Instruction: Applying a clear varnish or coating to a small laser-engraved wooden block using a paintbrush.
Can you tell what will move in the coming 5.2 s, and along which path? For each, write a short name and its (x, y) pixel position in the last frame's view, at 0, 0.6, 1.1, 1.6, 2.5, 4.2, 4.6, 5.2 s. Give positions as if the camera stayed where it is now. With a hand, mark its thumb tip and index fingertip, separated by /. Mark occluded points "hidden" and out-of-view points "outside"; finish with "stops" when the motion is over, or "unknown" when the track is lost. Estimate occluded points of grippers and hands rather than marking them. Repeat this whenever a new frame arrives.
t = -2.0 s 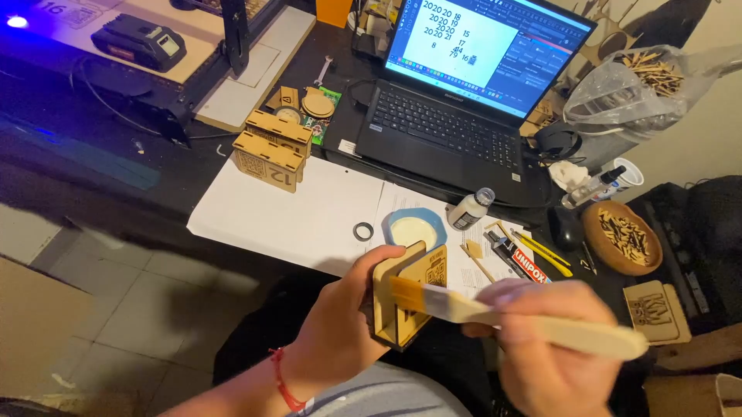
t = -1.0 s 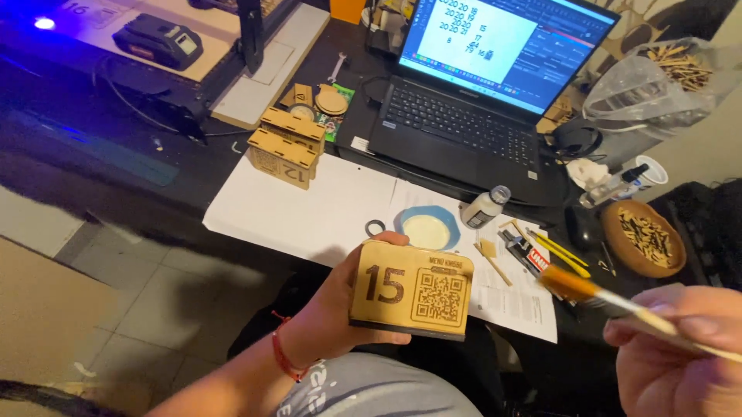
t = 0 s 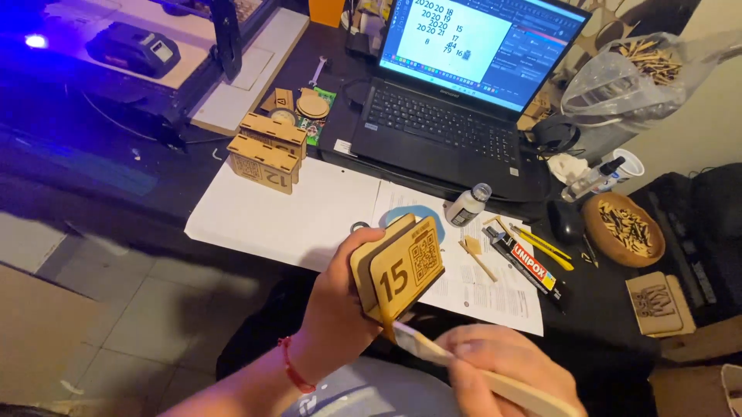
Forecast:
laser-engraved wooden holder with 15, QR code and KM 656: (398, 270) (398, 270) (398, 270) (397, 271) (401, 294) (310, 217) (311, 221) (306, 215)
flat paintbrush with wooden handle and orange bristles: (470, 368) (480, 326) (482, 329) (489, 306) (698, 351) (617, 377) (600, 374) (589, 338)
left hand: (405, 306)/(381, 241) (408, 304)/(383, 241) (413, 307)/(382, 237) (417, 308)/(387, 236) (397, 355)/(390, 251) (308, 248)/(310, 193) (303, 258)/(316, 203) (284, 246)/(287, 194)
right hand: (454, 357)/(453, 358) (482, 310)/(469, 318) (480, 321)/(473, 320) (484, 289)/(477, 295) (715, 343)/(695, 336) (648, 373)/(630, 366) (622, 360)/(582, 379) (589, 326)/(583, 328)

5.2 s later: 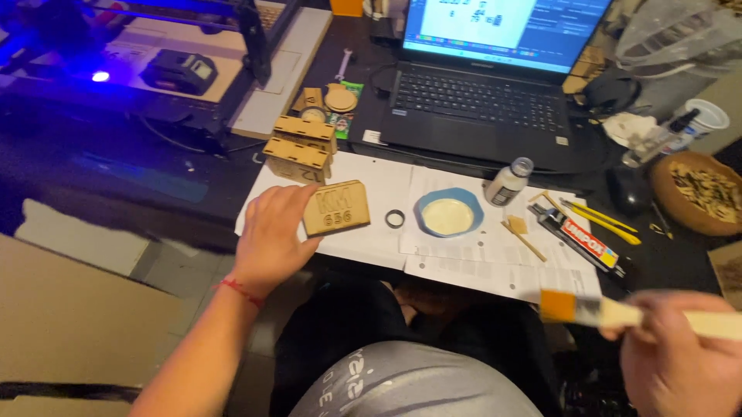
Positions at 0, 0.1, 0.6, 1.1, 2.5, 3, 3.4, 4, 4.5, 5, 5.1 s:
laser-engraved wooden holder with 15, QR code and KM 656: (336, 208) (336, 211) (399, 252) (414, 264) (419, 273) (424, 276) (359, 243) (354, 247) (399, 252) (404, 257) (404, 258)
flat paintbrush with wooden handle and orange bristles: (649, 319) (632, 294) (548, 242) (529, 246) (544, 263) (547, 254) (506, 193) (515, 183) (522, 206) (509, 217) (516, 214)
left hand: (319, 240)/(316, 190) (323, 240)/(316, 195) (373, 292)/(373, 232) (391, 306)/(387, 241) (402, 317)/(387, 250) (402, 320)/(394, 247) (353, 286)/(332, 222) (351, 288)/(329, 229) (389, 295)/(370, 231) (397, 297)/(373, 235) (397, 298)/(373, 236)
right hand: (649, 306)/(641, 307) (634, 281)/(627, 289) (555, 232)/(553, 234) (532, 234)/(527, 239) (546, 245)/(539, 258) (546, 237)/(539, 248) (505, 190)/(499, 203) (520, 171)/(511, 183) (536, 190)/(522, 196) (519, 200)/(509, 212) (522, 197)/(512, 208)

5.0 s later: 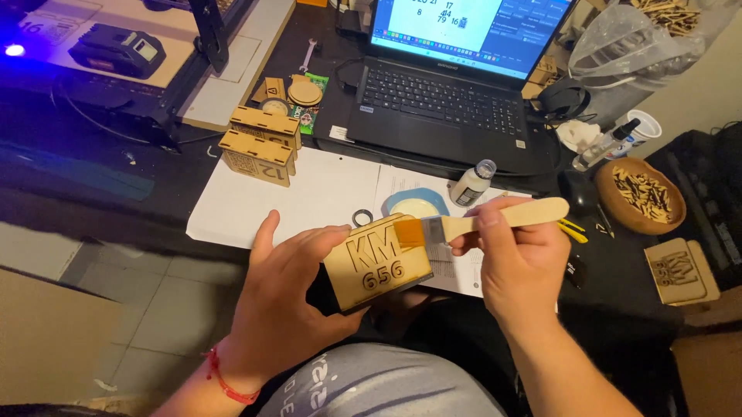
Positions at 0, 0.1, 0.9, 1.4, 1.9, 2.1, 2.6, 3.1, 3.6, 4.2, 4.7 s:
laser-engraved wooden holder with 15, QR code and KM 656: (376, 263) (375, 264) (369, 263) (373, 260) (376, 265) (381, 271) (388, 277) stops
flat paintbrush with wooden handle and orange bristles: (480, 222) (487, 219) (489, 249) (497, 252) (500, 254) (523, 240) (497, 233) (514, 242) (484, 250) (501, 235) (490, 273)
left hand: (367, 305)/(344, 242) (368, 305)/(343, 243) (364, 304)/(339, 242) (361, 305)/(344, 240) (367, 315)/(346, 245) (369, 314)/(349, 250) (376, 315)/(356, 254) (378, 313)/(359, 254) (383, 315)/(361, 254) (387, 314)/(364, 254) (378, 311)/(364, 258)
right hand: (490, 205)/(480, 217) (493, 202)/(483, 213) (490, 234)/(481, 244) (501, 239)/(488, 247) (505, 238)/(495, 247) (525, 225)/(514, 236) (509, 212)/(499, 224) (514, 228)/(501, 238) (496, 230)/(485, 242) (507, 220)/(496, 230) (491, 252)/(483, 265)

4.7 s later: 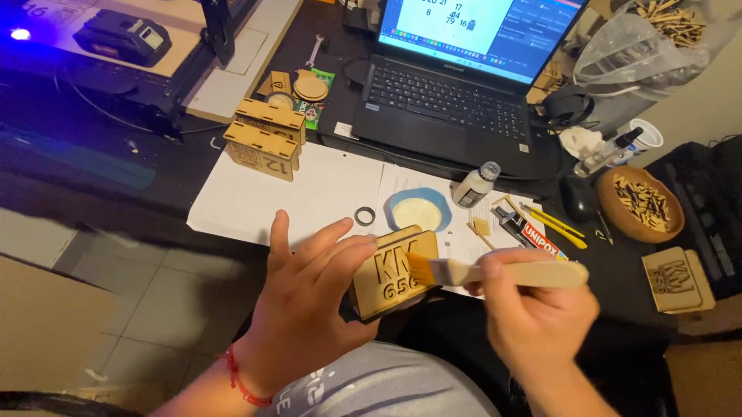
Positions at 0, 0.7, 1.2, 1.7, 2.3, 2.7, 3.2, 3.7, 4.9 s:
laser-engraved wooden holder with 15, QR code and KM 656: (394, 272) (399, 276) (398, 280) (402, 282) (405, 289) (405, 290) (404, 285) (400, 276) (399, 277)
flat paintbrush with wooden handle and orange bristles: (494, 273) (484, 279) (465, 241) (510, 235) (510, 234) (512, 248) (498, 244) (475, 267) (541, 273)
left hand: (381, 308)/(369, 254) (381, 308)/(375, 260) (371, 309)/(381, 268) (383, 312)/(380, 262) (378, 328)/(379, 263) (376, 332)/(378, 261) (384, 324)/(380, 254) (386, 320)/(376, 252) (392, 319)/(373, 253)
right hand: (496, 253)/(488, 265) (487, 262)/(485, 271) (460, 232)/(462, 250) (506, 221)/(502, 226) (504, 234)/(492, 227) (509, 249)/(496, 240) (489, 239)/(482, 243) (467, 250)/(468, 256) (538, 250)/(550, 257)

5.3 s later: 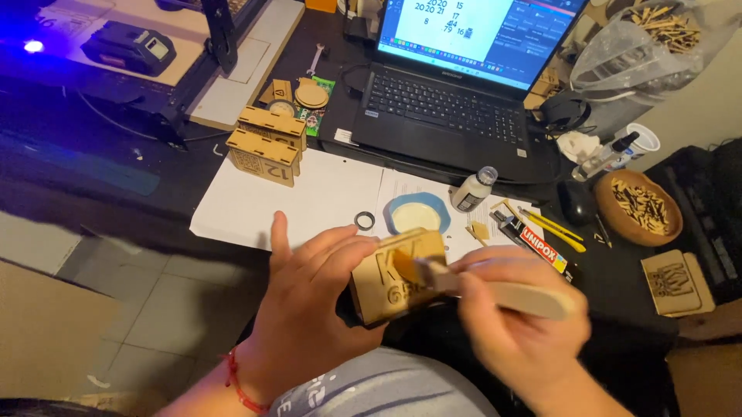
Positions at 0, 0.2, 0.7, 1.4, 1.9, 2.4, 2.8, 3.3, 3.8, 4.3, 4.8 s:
laser-engraved wooden holder with 15, QR code and KM 656: (400, 276) (396, 278) (394, 272) (386, 270) (390, 269) (390, 270) (358, 250) (336, 245) (352, 252) (378, 252) (373, 252)
flat paintbrush with wooden handle and orange bristles: (473, 286) (469, 289) (454, 296) (588, 250) (490, 335) (481, 303) (537, 213) (443, 194) (513, 217) (454, 262) (448, 272)
left hand: (387, 312)/(373, 252) (389, 310)/(370, 254) (381, 310)/(371, 253) (377, 312)/(357, 249) (388, 317)/(358, 246) (383, 312)/(361, 249) (361, 294)/(335, 236) (342, 284)/(314, 236) (349, 295)/(325, 236) (375, 292)/(357, 229) (389, 305)/(352, 224)
right hand: (469, 277)/(475, 275) (459, 277)/(459, 280) (448, 288)/(454, 284) (588, 241)/(600, 244) (476, 334)/(502, 338) (470, 298)/(480, 300) (536, 209)/(527, 214) (442, 190)/(447, 201) (525, 200)/(526, 209) (455, 253)/(458, 250) (441, 260)/(452, 263)

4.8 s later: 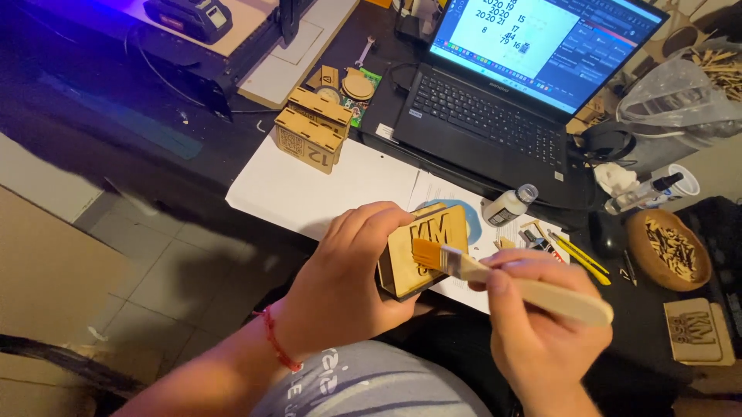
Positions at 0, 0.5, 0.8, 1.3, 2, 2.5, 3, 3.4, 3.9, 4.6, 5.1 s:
laser-engraved wooden holder with 15, QR code and KM 656: (422, 250) (423, 257) (425, 256) (423, 256) (422, 257) (426, 262) (434, 267) (438, 267) (435, 270) (446, 266) (450, 273)
flat paintbrush with wooden handle and orange bristles: (501, 281) (472, 336) (484, 338) (495, 349) (493, 338) (519, 351) (489, 352) (478, 366) (536, 362) (533, 351) (568, 308)
left hand: (429, 305)/(408, 219) (443, 294)/(419, 238) (442, 293)/(423, 236) (439, 294)/(420, 237) (444, 295)/(422, 239) (441, 297)/(426, 242) (438, 310)/(427, 247) (452, 315)/(429, 250) (436, 315)/(429, 252) (447, 322)/(435, 244) (456, 323)/(439, 256)
right hand: (495, 269)/(506, 273) (457, 330)/(467, 329) (471, 332)/(483, 331) (476, 342)/(482, 339) (472, 332)/(481, 328) (502, 340)/(515, 340) (492, 360)/(483, 349) (467, 381)/(476, 374) (529, 365)/(531, 361) (529, 342)/(533, 346) (560, 298)/(587, 298)

